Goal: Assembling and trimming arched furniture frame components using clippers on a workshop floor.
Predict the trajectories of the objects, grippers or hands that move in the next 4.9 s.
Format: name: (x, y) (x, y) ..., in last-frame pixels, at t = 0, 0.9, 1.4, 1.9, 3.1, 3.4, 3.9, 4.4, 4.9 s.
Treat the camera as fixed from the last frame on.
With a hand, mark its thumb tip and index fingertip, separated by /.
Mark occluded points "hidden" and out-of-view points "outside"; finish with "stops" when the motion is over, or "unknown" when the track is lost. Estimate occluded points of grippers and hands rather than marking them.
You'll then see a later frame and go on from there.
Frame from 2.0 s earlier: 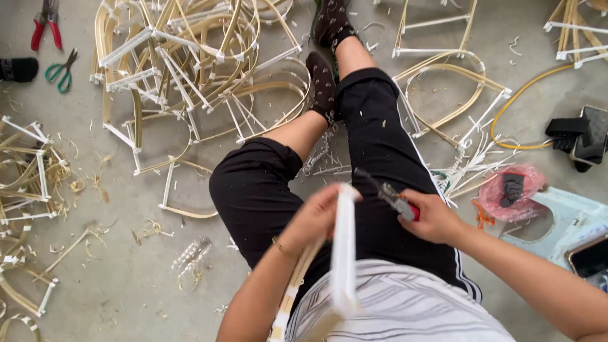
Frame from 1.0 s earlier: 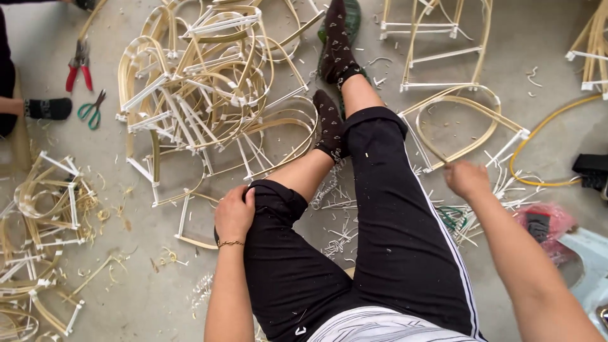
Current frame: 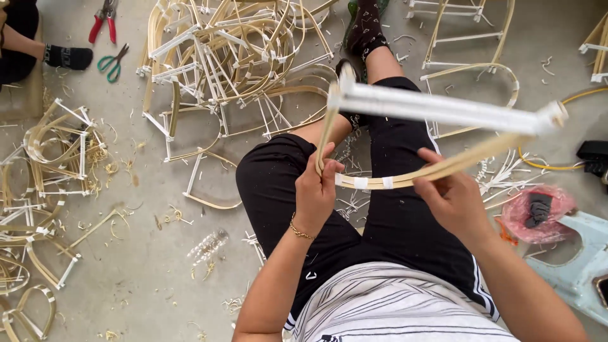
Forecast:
red-handled pruning shears: hidden hidden hidden hidden (444, 192) (444, 192) (432, 196) (448, 211) (416, 220)
arched rattan frame with white crossbar: (423, 138) (325, 166) (364, 157) (361, 189) (286, 181) (321, 193) (351, 204) (361, 246) (345, 264)
left hand: (332, 161)/(330, 145) (343, 167)/(349, 169) (334, 167)/(339, 170) (305, 141)/(312, 134) (305, 131)/(308, 119) (344, 157)/(345, 152) (375, 181)/(376, 166) (385, 192)/(396, 185) (366, 202)/(374, 197)
right hand: (417, 185)/(420, 160) (372, 210)/(384, 202) (388, 208)/(398, 205) (396, 232)/(406, 231) (486, 210)/(497, 203) (434, 220)/(451, 203) (430, 225)/(442, 207) (451, 261)/(431, 201) (433, 255)/(417, 195)

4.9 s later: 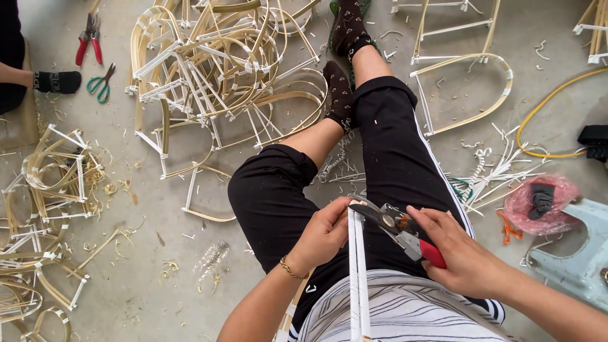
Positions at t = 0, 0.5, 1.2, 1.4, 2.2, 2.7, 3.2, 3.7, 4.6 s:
red-handled pruning shears: (404, 236) (401, 227) (388, 173) (400, 184) (455, 194) hidden hidden hidden hidden
arched rattan frame with white crossbar: (337, 280) (336, 276) (330, 269) (320, 264) (198, 75) hidden hidden hidden hidden
arched rattan frame with white crossbar: (460, 93) (460, 93) (460, 93) (460, 93) (460, 93) (460, 93) (474, 130) (392, 185) (377, 215)
left hand: (356, 215)/(365, 208) (354, 213)/(360, 208) (342, 222)/(353, 200) (363, 216)/(375, 213) (210, 140)/(203, 139) (260, 160)/(255, 162) (263, 151)/(252, 143) (341, 173)/(340, 153) (316, 173)/(320, 154)
right hand: (427, 264)/(408, 204) (420, 248)/(405, 209) (377, 219)/(366, 188) (404, 227)/(392, 187) (460, 216)/(473, 205) (446, 159)/(442, 150) (493, 118)/(518, 107) (465, 168)/(487, 134) (421, 244)/(424, 220)

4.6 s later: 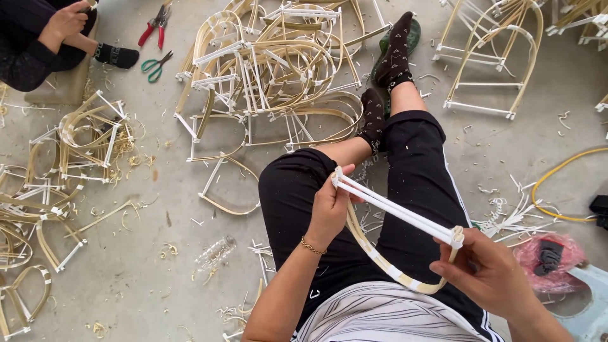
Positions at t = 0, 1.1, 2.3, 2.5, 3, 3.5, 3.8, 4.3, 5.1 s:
red-handled pruning shears: hidden hidden (444, 232) (452, 234) (457, 243) (445, 255) (444, 254) (438, 253) (422, 248)
arched rattan frame with white crossbar: (397, 233) (366, 267) (329, 203) (334, 211) (369, 260) (353, 276) (356, 280) (362, 285) (347, 277)
left hand: (347, 182)/(353, 167) (416, 272)/(412, 265) (360, 167)/(362, 148) (386, 183)/(389, 182) (407, 211)/(421, 207) (395, 226)/(406, 219) (395, 227)/(406, 221) (396, 226)/(405, 227) (386, 229)/(398, 230)
right hand: (437, 267)/(443, 245) (424, 265)/(439, 284) (447, 255)/(460, 240) (457, 257)/(469, 236) (463, 284)/(449, 232) (452, 297)/(432, 229) (451, 297)/(432, 229) (447, 296)/(431, 228) (433, 275)/(418, 240)

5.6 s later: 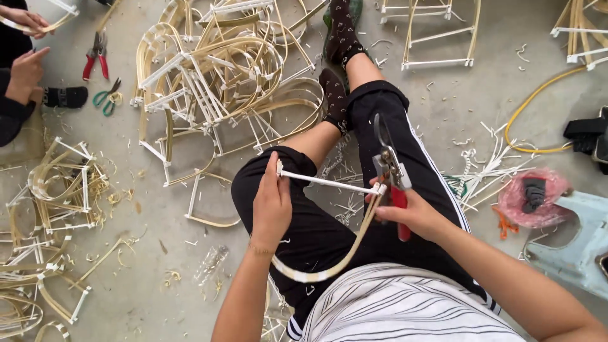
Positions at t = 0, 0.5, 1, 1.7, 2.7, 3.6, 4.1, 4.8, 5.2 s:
red-handled pruning shears: (393, 174) (389, 189) (398, 235) (396, 227) (432, 227) (410, 235) (414, 234) (474, 169) (466, 185)
arched rattan frame with white crossbar: (323, 220) (319, 262) (319, 255) (320, 278) (309, 267) (342, 286) (354, 287) (335, 187) (351, 173)
left hand: (284, 179)/(276, 155) (352, 208)/(362, 201) (340, 238)/(349, 230) (363, 277)/(358, 270) (319, 188)/(328, 173) (360, 217)/(369, 205) (368, 222)/(379, 214) (285, 140)/(284, 122) (283, 148)/(273, 128)
right hand: (378, 212)/(370, 187) (396, 225)/(385, 186) (410, 254)/(399, 232) (374, 269)/(382, 281) (452, 254)/(445, 228) (424, 273)/(400, 209) (427, 271)/(402, 213) (458, 198)/(479, 177) (453, 217)/(458, 206)

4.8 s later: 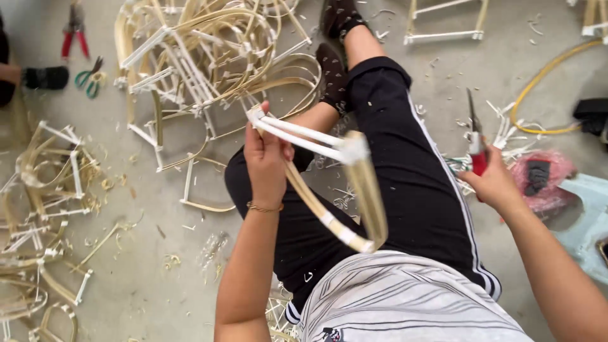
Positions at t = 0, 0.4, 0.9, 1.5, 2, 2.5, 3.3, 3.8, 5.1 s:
red-handled pruning shears: (476, 144) (467, 161) (456, 180) (444, 202) (417, 213) (410, 205) hidden hidden hidden
green-handled scissors: (457, 177) (457, 177) (457, 177) (457, 177) (457, 177) (435, 178) (417, 201) (379, 230) (387, 213)
arched rattan frame with white crossbar: (328, 176) (348, 163) (383, 150) (235, 172) (256, 181) (258, 184) (320, 242) (337, 247) (281, 225)
left hand: (270, 126)/(268, 104) (268, 136)/(254, 113) (338, 149)/(290, 109) (327, 175)/(330, 173) (325, 188)/(330, 189) (329, 190)/(334, 187) (326, 177)/(330, 167) (324, 185)/(328, 172) (333, 187)/(348, 184)
right hand: (458, 175)/(480, 152) (451, 192)/(456, 180) (406, 196)/(408, 192) (469, 199)/(474, 192) (422, 210)/(425, 198) (430, 183)/(431, 179) (426, 214)/(412, 189) (380, 242)/(389, 212) (389, 220)/(403, 204)

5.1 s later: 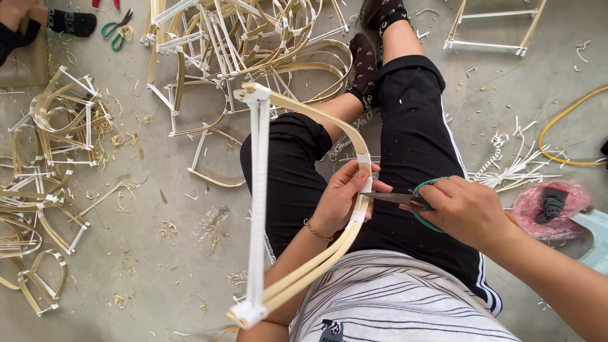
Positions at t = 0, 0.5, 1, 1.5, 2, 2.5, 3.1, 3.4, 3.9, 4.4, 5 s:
green-handled scissors: (414, 201) (403, 202) (476, 150) (472, 155) (469, 159) (466, 162) hidden hidden hidden hidden hidden
arched rattan frame with white crossbar: (299, 199) (399, 234) (323, 217) (400, 109) (365, 73) (339, 57) stops
arched rattan frame with white crossbar: (494, 23) (494, 23) (494, 23) (494, 23) (494, 23) (494, 23) (494, 23) (507, 60) outside (517, 83) (457, 94)
arched rattan frame with white crossbar: hidden hidden hidden outside outside outside outside (497, 38) outside (462, 51) (462, 51)
left hand: (361, 169)/(377, 169) (363, 167)/(373, 164) (345, 161)/(356, 161) (337, 159)/(334, 146) (316, 135)/(312, 131) (358, 142)/(354, 128) (355, 135)/(353, 127) (356, 138)/(355, 129) (354, 140)/(352, 133) (358, 133)/(360, 128) (365, 204)/(362, 169)
right hand: (411, 211)/(428, 197) (404, 222)/(424, 193) (459, 158)/(468, 160) (445, 180)/(444, 143) (443, 138)/(442, 111) (479, 89)/(488, 81) (439, 32)/(453, 20) (471, 101)/(469, 97) (488, 21)/(479, 6) (516, 121)/(518, 104) (478, 167)/(459, 147)

